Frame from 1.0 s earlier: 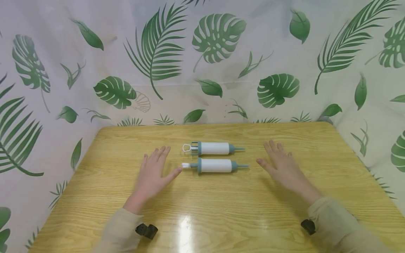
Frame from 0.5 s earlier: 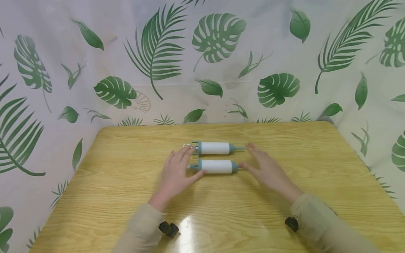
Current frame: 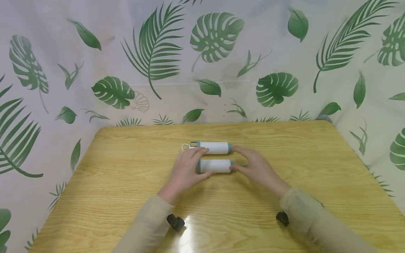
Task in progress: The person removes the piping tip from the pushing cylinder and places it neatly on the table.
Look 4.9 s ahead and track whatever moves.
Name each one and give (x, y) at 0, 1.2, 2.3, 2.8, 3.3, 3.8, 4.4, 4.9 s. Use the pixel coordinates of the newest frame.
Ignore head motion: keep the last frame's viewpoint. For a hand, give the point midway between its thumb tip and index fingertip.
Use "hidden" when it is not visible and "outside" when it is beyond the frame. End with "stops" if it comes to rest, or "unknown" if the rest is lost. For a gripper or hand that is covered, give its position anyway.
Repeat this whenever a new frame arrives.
right hand: (235, 155) (234, 164) (237, 157) (237, 159) (237, 162) (237, 159) (237, 163) (238, 163)

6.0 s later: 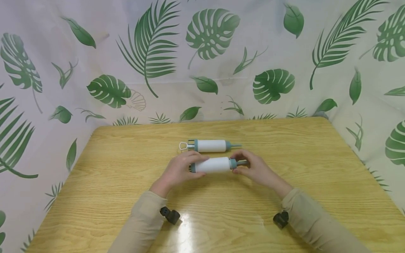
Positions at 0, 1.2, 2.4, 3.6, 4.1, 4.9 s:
white piping cylinder with teal plunger cap: (209, 165) (208, 165) (207, 171) (205, 168) (206, 163) (200, 155)
long teal piping tip: (242, 162) (242, 164) (245, 167) (245, 167) (239, 169) (235, 170)
teal screw ring: (234, 164) (233, 164) (236, 166) (235, 167) (231, 168) (226, 170)
left hand: (213, 163) (212, 164) (211, 167) (211, 165) (220, 167) (229, 168)
right hand: (235, 161) (234, 158) (238, 162) (237, 164) (233, 164) (229, 166)

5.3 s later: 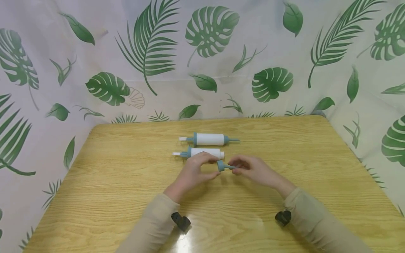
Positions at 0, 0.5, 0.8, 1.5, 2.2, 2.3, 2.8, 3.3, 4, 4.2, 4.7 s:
long teal piping tip: (230, 167) (229, 170) (227, 169) (221, 167) (226, 158) (229, 157) (237, 153) (237, 156) stops
teal screw ring: (221, 166) (222, 170) (223, 169) (229, 167) (247, 154) (248, 154) (251, 154) (252, 157) (252, 160) stops
left hand: (224, 164) (225, 167) (226, 166) (226, 165) (228, 156) (231, 155) (239, 152) (240, 154) (238, 157) (238, 155) (220, 138)
right hand: (234, 165) (233, 166) (232, 165) (233, 163) (250, 152) (251, 151) (254, 151) (255, 154) (253, 156) (253, 155) (241, 141)

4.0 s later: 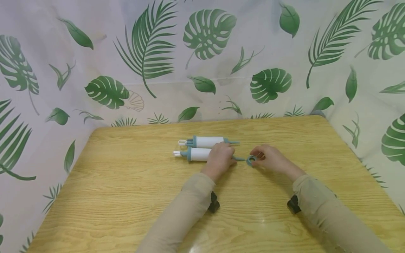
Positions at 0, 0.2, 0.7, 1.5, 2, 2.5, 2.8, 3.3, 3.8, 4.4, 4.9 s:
white piping cylinder with teal plunger cap: (206, 142) (206, 142) (206, 142) (207, 142) (208, 142) (208, 141) (208, 140) (208, 138) (209, 135) stops
long teal piping tip: (235, 143) (235, 143) (235, 143) hidden hidden hidden hidden hidden hidden hidden (238, 134)
teal screw ring: (226, 141) (226, 141) (226, 141) (226, 141) (226, 141) (226, 140) (226, 140) (227, 138) (229, 136) (230, 134) (233, 134)
left hand: (237, 158) (238, 156) (219, 139) (210, 137) (210, 139) (211, 140) (211, 139) (210, 137) (212, 135) stops
right hand: (253, 157) (252, 156) (241, 142) (228, 140) (228, 140) (228, 138) (228, 138) (229, 137) (229, 136) (230, 135) (234, 135)

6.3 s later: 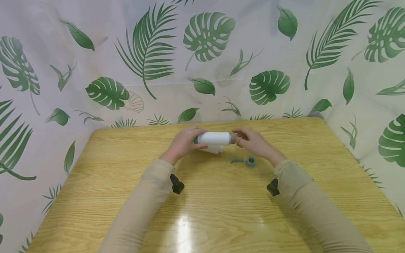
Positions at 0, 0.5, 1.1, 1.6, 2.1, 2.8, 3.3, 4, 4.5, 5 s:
long teal piping tip: hidden (242, 137) (244, 139) (245, 141) (246, 142) (244, 142) (241, 142) (236, 145) (235, 146) (224, 145)
left hand: (214, 139) (214, 138) (211, 134) (211, 130) (213, 132) (213, 131) (233, 141) stops
right hand: (235, 136) (237, 136) (240, 138) (241, 140) (241, 141) (240, 141) (237, 141) (240, 143) (240, 144) (235, 142)

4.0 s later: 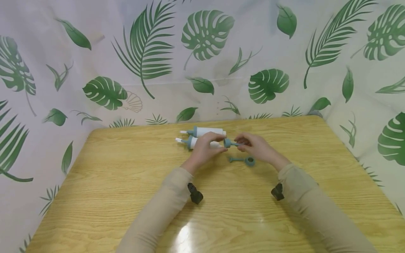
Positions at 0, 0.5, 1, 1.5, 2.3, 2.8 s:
long teal piping tip: (235, 144) (234, 145) (224, 144) (229, 141) (237, 139) (241, 144)
teal screw ring: (228, 143) (228, 144) (229, 144) (236, 140) (251, 141) (250, 145)
left hand: (231, 142) (231, 144) (232, 143) (232, 141) (239, 138) (240, 142)
right hand: (239, 143) (239, 143) (235, 142) (240, 139) (253, 138) (252, 141)

